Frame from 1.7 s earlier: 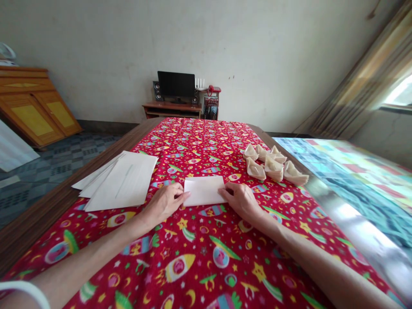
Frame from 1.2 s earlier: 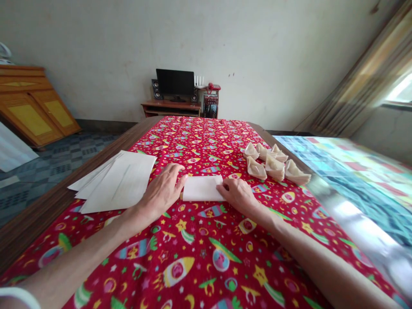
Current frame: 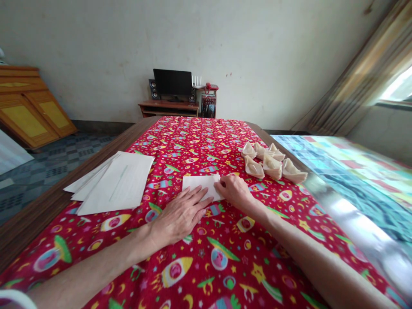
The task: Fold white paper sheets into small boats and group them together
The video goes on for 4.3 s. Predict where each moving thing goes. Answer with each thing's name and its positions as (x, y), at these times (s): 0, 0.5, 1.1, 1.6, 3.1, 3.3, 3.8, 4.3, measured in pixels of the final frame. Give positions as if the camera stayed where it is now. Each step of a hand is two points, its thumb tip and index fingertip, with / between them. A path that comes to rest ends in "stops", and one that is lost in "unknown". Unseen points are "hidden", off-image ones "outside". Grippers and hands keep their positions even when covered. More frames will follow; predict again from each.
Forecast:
left hand: (204, 212)/(214, 199) (205, 211)/(213, 199) (183, 217)/(194, 202) (187, 205)/(197, 194) (191, 200)/(189, 205) (191, 194)/(187, 201) (193, 188)/(185, 195) (206, 207)/(214, 193)
right hand: (218, 183)/(222, 188) (207, 213)/(204, 194) (220, 219)/(215, 199) (207, 205)/(203, 201) (220, 199)/(221, 203) (219, 193)/(221, 199) (217, 189)/(220, 195) (217, 188)/(221, 192)

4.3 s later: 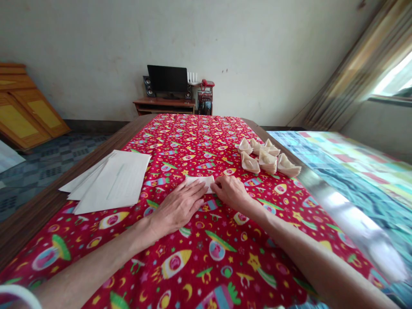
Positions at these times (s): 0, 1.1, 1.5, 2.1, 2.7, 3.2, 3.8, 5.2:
white paper sheet: (201, 183) (200, 182) (200, 185) (200, 185) (215, 171) (208, 184) stops
left hand: (203, 202)/(211, 189) (202, 204)/(208, 191) (187, 208)/(196, 196) (183, 205)/(191, 195) (184, 195)/(195, 175) (200, 201)/(200, 205) (201, 194)/(194, 200) (203, 203)/(214, 198)
right hand: (214, 184)/(218, 188) (208, 208)/(204, 200) (218, 204)/(212, 195) (213, 185)/(217, 188) (222, 184)/(223, 189) (218, 202)/(218, 203) (223, 210)/(217, 206) (222, 208)/(220, 210)

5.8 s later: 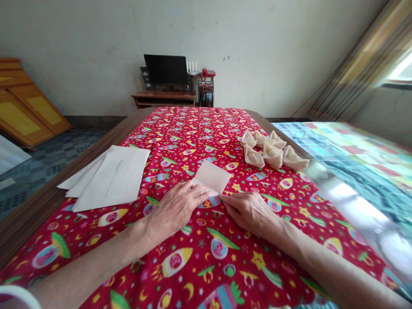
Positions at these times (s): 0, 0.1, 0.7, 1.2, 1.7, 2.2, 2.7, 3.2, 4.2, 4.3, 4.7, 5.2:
white paper sheet: (211, 179) (211, 179) (210, 178) (213, 187) (214, 181) stops
left hand: (197, 202)/(214, 195) (197, 202)/(212, 196) (198, 201)/(211, 197) (193, 189)/(204, 188) (200, 186)/(207, 177) (204, 188)/(197, 192) stops
right hand: (226, 204)/(222, 205) (228, 204)/(222, 203) (234, 182)/(224, 170) (223, 202)/(226, 203) (232, 188)/(227, 187) (228, 195)/(224, 197) (229, 199)/(224, 199) (228, 207)/(221, 201) (228, 205)/(221, 200) (228, 204)/(221, 200) (227, 204)/(217, 198) (234, 203)/(223, 203)

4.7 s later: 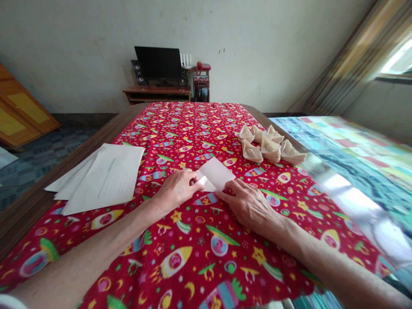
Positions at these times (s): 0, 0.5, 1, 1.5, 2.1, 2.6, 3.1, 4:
white paper sheet: (214, 176) (214, 176) (214, 176) (214, 176) (211, 178) (213, 177) (212, 187) (208, 185)
left hand: (202, 184)/(195, 187) (202, 184)/(195, 188) (201, 185)/(205, 170) (198, 204)/(216, 189) (182, 202)/(192, 188) (204, 199)/(214, 193) (196, 191)/(206, 189) (193, 206)/(209, 197)
right hand: (227, 200)/(216, 195) (234, 199)/(223, 199) (222, 200)/(214, 194) (222, 199)/(214, 194) (222, 199)/(215, 195) (235, 184)/(224, 175) (223, 207)/(221, 207) (215, 188)/(219, 192)

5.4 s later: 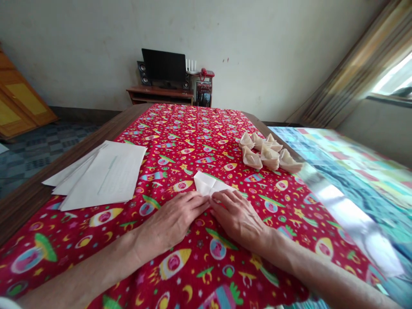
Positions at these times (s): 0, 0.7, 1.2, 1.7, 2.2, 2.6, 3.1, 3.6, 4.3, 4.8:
white paper sheet: (209, 185) (214, 189) (215, 191) (214, 192) (210, 188) stops
left hand: (196, 214)/(216, 205) (195, 215)/(213, 206) (210, 196)/(216, 176) (209, 198)/(215, 179) (208, 194)/(207, 175) (208, 191)/(209, 177) (207, 192)/(204, 176) (206, 191)/(206, 175) (207, 192)/(209, 175) (206, 193)/(205, 178)
right hand: (213, 210)/(210, 208) (234, 203)/(235, 210) (228, 196)/(232, 189) (229, 193)/(231, 193) (223, 178)/(225, 181) (222, 179)/(221, 181) (221, 182)/(220, 179) (221, 181)/(220, 179) (223, 181)/(219, 180) (219, 185)/(218, 173)

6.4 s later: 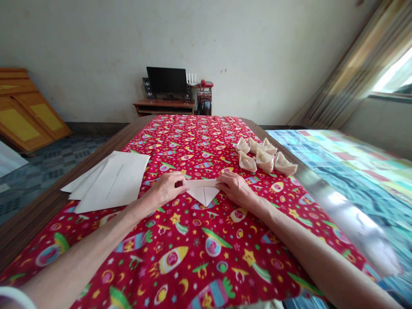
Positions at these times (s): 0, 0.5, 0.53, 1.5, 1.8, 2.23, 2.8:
left hand: (187, 187)/(184, 188) (192, 191)/(204, 187) (194, 191)/(204, 186) (194, 199)/(209, 192) (205, 212)/(214, 192) (198, 210)/(207, 194) (208, 203)/(213, 190)
right hand: (218, 184)/(219, 188) (219, 186)/(220, 190) (219, 186)/(220, 191) (220, 193)/(220, 195) (217, 202)/(209, 195) (220, 208)/(212, 194) (219, 203)/(217, 200)

